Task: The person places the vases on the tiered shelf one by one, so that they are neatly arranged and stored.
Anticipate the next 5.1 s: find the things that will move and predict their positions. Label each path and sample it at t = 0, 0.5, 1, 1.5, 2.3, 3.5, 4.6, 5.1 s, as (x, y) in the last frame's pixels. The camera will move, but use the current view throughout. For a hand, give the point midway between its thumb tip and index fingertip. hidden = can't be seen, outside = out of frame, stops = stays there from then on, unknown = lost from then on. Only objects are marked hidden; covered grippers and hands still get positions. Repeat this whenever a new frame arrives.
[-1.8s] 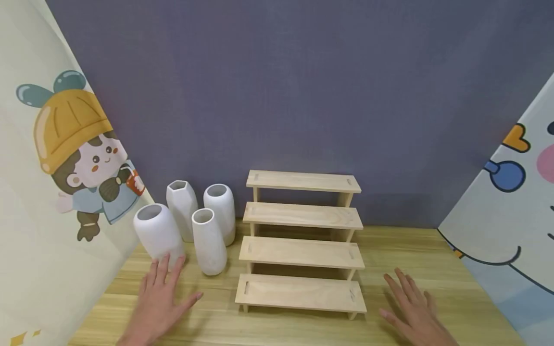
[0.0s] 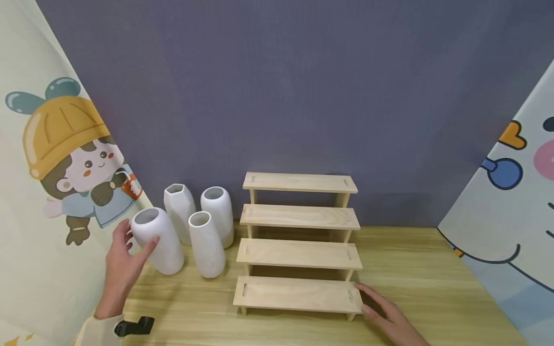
wide white rounded vase: (158, 241) (158, 241) (159, 241) (158, 242) (150, 247) (155, 267) (203, 272) (232, 270)
left hand: (139, 229) (145, 220) (150, 221) (150, 222) (142, 227) (149, 247) (201, 255) (234, 253)

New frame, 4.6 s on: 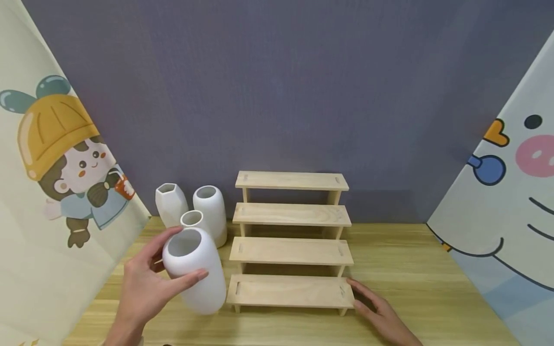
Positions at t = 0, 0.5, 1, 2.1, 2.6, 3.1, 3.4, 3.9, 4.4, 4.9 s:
wide white rounded vase: (196, 270) (223, 267) (257, 266) (310, 265) (323, 265) (331, 264) stops
left hand: (194, 253) (226, 251) (263, 249) (320, 248) (335, 248) (346, 246) (350, 247) (352, 246) (351, 245) (334, 243)

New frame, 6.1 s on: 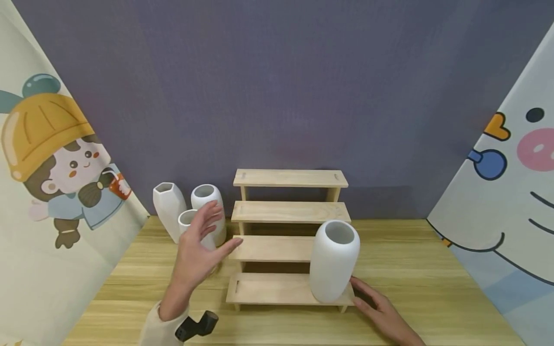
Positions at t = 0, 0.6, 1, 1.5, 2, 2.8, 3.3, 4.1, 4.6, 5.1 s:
slim white tapered vase: (186, 224) (186, 224) (186, 224) (186, 224) (199, 241) (199, 241) (199, 240) (193, 241) (192, 245) (202, 253)
left hand: (228, 222) (187, 215) (181, 216) (190, 219) (198, 220) (196, 222) (195, 223) (188, 223) (186, 226) (193, 232)

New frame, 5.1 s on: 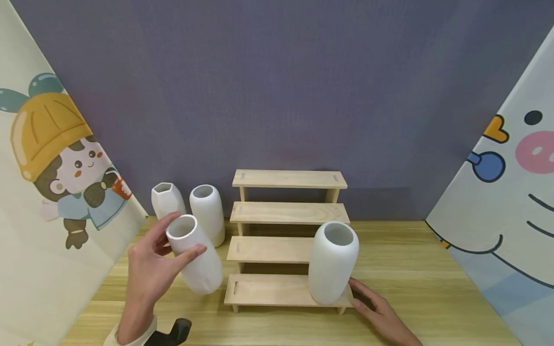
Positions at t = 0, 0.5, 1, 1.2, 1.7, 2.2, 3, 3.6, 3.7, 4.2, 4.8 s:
slim white tapered vase: (195, 255) (211, 255) (235, 247) (244, 243) (263, 235) (277, 227) (294, 220) (299, 218) stops
left hand: (192, 232) (208, 234) (232, 224) (243, 219) (267, 209) (283, 200) (304, 193) (311, 191) (311, 192) (313, 192) (309, 190)

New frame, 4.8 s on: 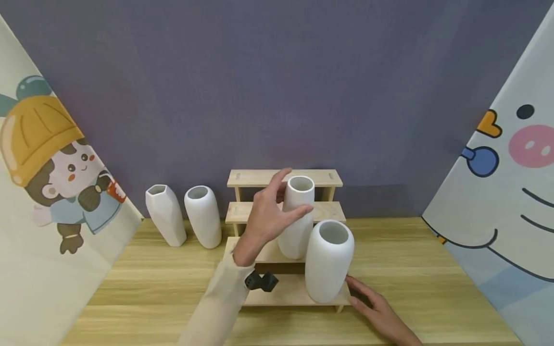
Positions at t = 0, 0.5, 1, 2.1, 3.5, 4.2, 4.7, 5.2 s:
tall white rounded vase: (203, 217) (203, 217) (203, 217) (203, 217) (204, 217) (203, 217) (201, 220) (193, 226)
left hand: (304, 189) (270, 187) (228, 187) (198, 198) (202, 199) (202, 198) (199, 201) (191, 206)

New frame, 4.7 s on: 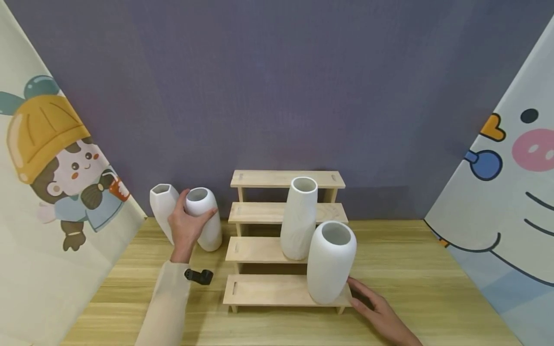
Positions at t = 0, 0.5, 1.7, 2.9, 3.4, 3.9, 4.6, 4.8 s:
tall white rounded vase: (204, 219) (197, 225) (186, 248) (202, 256) (220, 239) (234, 221) (245, 199) (249, 191)
left hand: (202, 201) (194, 206) (181, 229) (198, 236) (216, 217) (228, 196) (242, 168) (246, 162)

